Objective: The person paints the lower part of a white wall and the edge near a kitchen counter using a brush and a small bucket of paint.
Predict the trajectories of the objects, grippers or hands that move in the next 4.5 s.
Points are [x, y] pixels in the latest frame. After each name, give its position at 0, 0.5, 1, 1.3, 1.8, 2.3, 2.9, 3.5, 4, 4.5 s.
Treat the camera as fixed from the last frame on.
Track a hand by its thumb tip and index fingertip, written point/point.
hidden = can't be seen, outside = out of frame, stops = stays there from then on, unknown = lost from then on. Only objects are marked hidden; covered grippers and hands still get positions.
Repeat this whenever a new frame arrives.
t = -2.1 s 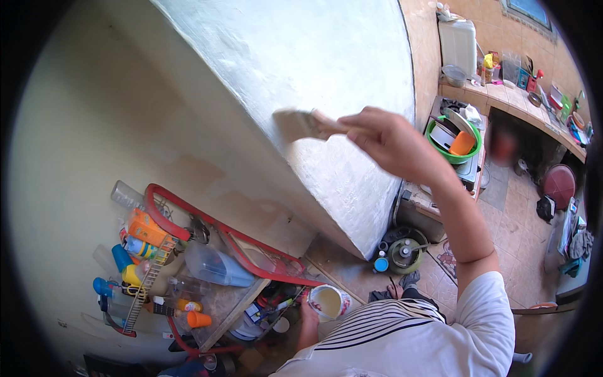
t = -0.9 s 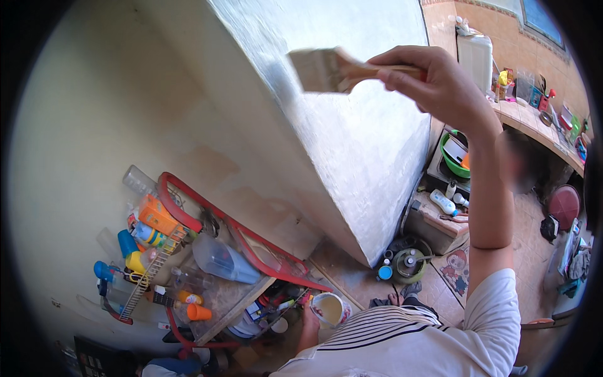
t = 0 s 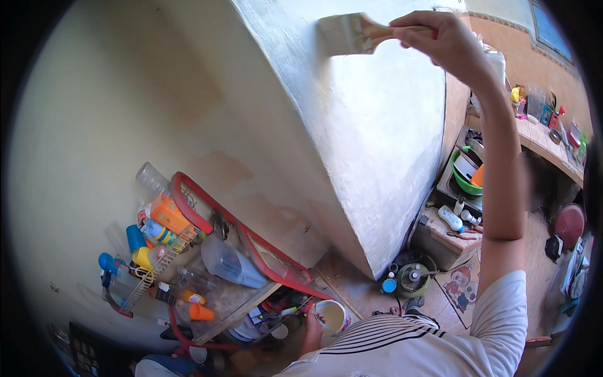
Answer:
wooden-handled paint brush: [364, 34] [343, 14] [344, 0] [413, 52] [413, 221] [378, 253] [430, 192] [380, 255] [420, 204] [408, 206]
small white paint bucket: [332, 317] [332, 318] [330, 319] [328, 320] [330, 320] [334, 317] [336, 314] [336, 309] [336, 306] [335, 304]
left hand: [309, 305]/[317, 312] [309, 306]/[316, 313] [309, 306]/[317, 312] [307, 306]/[314, 312] [305, 311]/[312, 318] [306, 306]/[314, 314] [305, 305]/[314, 312] [299, 301]/[311, 308] [301, 297]/[312, 304] [302, 294]/[311, 301]
right hand: [397, 34]/[393, 27] [385, 5]/outside [382, 3]/outside [449, 76]/[438, 67] [426, 234]/[423, 232] [389, 257]/[388, 256] [433, 199]/[430, 198] [389, 267]/[387, 260] [428, 211]/[426, 210] [408, 221]/[409, 219]

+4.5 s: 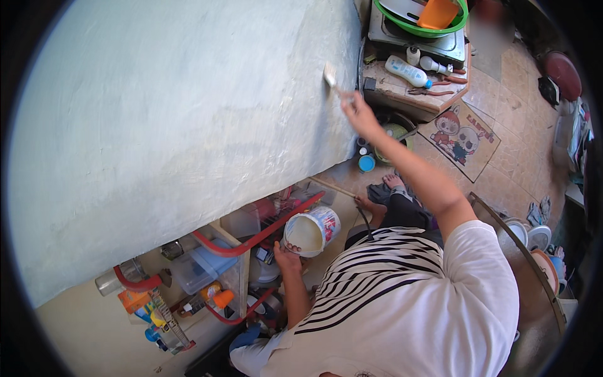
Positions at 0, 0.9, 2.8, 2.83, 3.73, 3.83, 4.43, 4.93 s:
wooden-handled paint brush: [335, 87] [359, 72] [347, 155] [348, 157] [360, 183] [355, 179] [351, 177] [366, 173]
small white paint bucket: [311, 232] [312, 234] [314, 226] [314, 227] [345, 190] stops
left hand: [274, 241]/[286, 243] [275, 247]/[288, 248] [281, 240]/[292, 241] [282, 238]/[293, 239] [322, 189]/[339, 191] [322, 187]/[342, 188] [311, 187]/[335, 187] [307, 187]/[332, 186]
right hand: [344, 108]/[346, 102] [372, 77]/[370, 71] [356, 163]/[355, 156] [360, 164]/[358, 157] [362, 181]/[370, 179] [358, 178]/[363, 176] [356, 177]/[358, 174] [393, 155]/[389, 163]

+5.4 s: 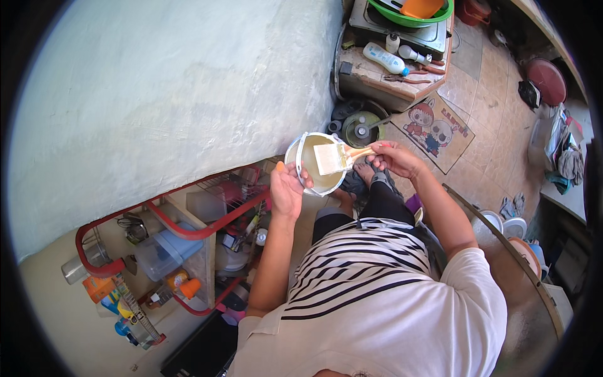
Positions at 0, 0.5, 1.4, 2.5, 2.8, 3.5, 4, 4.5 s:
wooden-handled paint brush: [343, 156] [346, 115] [333, 78] [318, 144] [317, 127] [309, 152] [337, 84] [323, 92]
small white paint bucket: [317, 164] [316, 171] [291, 210] [289, 202] [288, 206] [288, 210] stops
left hand: [279, 163]/[302, 165] [277, 175]/[298, 177] [252, 225]/[268, 223] [247, 218]/[264, 216] [247, 222]/[263, 220] [247, 226]/[263, 224] stops
right hand: [376, 146]/[369, 148] [372, 130]/[365, 126] [346, 80]/[343, 77] [332, 149]/[329, 145] [329, 126]/[325, 123] [322, 153]/[319, 151] [350, 90]/[349, 88] [337, 90]/[335, 88]

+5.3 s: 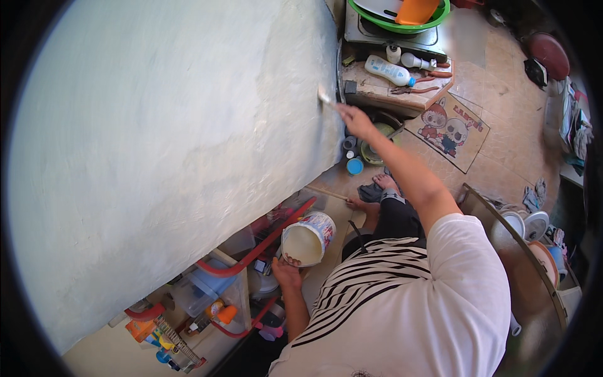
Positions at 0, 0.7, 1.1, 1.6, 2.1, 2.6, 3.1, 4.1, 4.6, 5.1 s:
wooden-handled paint brush: [330, 102] [326, 140] [329, 181] [326, 154] [338, 87] [333, 86] [371, 121] [359, 145] [371, 138] [371, 98]
small white paint bucket: [307, 239] [310, 240] [308, 246] [308, 243] [328, 235] [345, 204] [348, 172] [360, 155] stops
left hand: [273, 258]/[286, 256] [280, 257]/[291, 254] [285, 256]/[294, 253] [288, 256]/[296, 253] [301, 254]/[311, 251] [314, 228]/[325, 224] [317, 184]/[333, 180] [329, 165]/[350, 158] [319, 164]/[341, 158] [314, 172]/[335, 165]
right hand: [341, 114]/[337, 105] [335, 152]/[333, 144] [343, 181]/[337, 178] [336, 150]/[332, 147] [353, 87]/[349, 84] [343, 92]/[340, 89] [390, 121]/[388, 116] [369, 150]/[371, 149] [392, 125]/[391, 133] [397, 94]/[390, 98]

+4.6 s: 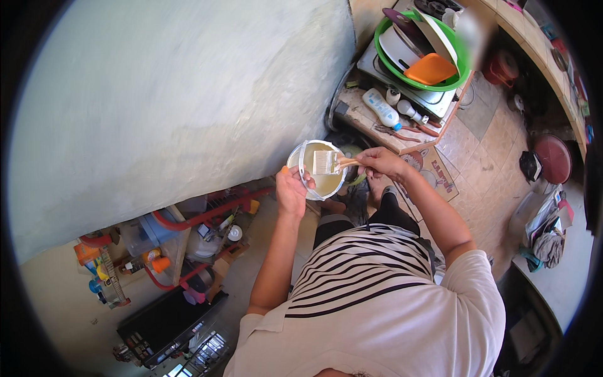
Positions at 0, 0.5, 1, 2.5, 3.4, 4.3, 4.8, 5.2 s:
wooden-handled paint brush: [337, 162] [353, 129] [361, 73] [357, 74] [361, 65] [328, 111] [333, 103] [346, 85]
small white paint bucket: [317, 170] [320, 168] [307, 189] [305, 204] [306, 203] [308, 198] [306, 204] [304, 206]
left hand: [284, 166]/[304, 168] [277, 171]/[297, 172] [264, 198]/[283, 197] [262, 217]/[281, 216] [264, 218]/[281, 217] [266, 213]/[283, 212] [265, 218]/[282, 217] [265, 219]/[282, 218]
right hand: [359, 159]/[356, 164] [376, 135]/[369, 136] [367, 85]/[368, 80] [362, 90]/[364, 83] [362, 78]/[365, 73] [334, 122]/[335, 115] [345, 107]/[341, 102] [351, 97]/[352, 92]

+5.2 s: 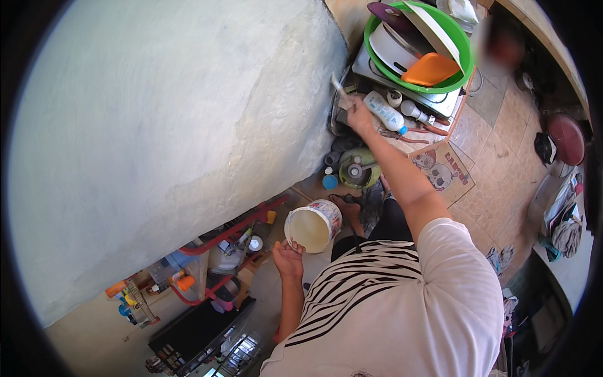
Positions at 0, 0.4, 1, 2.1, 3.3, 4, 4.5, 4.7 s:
wooden-handled paint brush: [342, 92] [314, 159] [325, 114] [320, 184] [344, 141] [351, 60] [343, 88] [353, 68]
small white paint bucket: [312, 226] [314, 219] [318, 221] [319, 200] [314, 196] [315, 216] [317, 211] [319, 210]
left hand: [276, 242]/[291, 240] [278, 237]/[293, 235] [284, 231]/[299, 229] [288, 202]/[309, 198] [275, 204]/[296, 202] [279, 226]/[297, 223] stops
right hand: [348, 105]/[349, 99] [331, 163]/[328, 157] [334, 127]/[334, 121] [327, 191]/[329, 186] [369, 145]/[365, 144] [358, 74]/[359, 70] [351, 104]/[351, 98] [359, 82]/[359, 79]

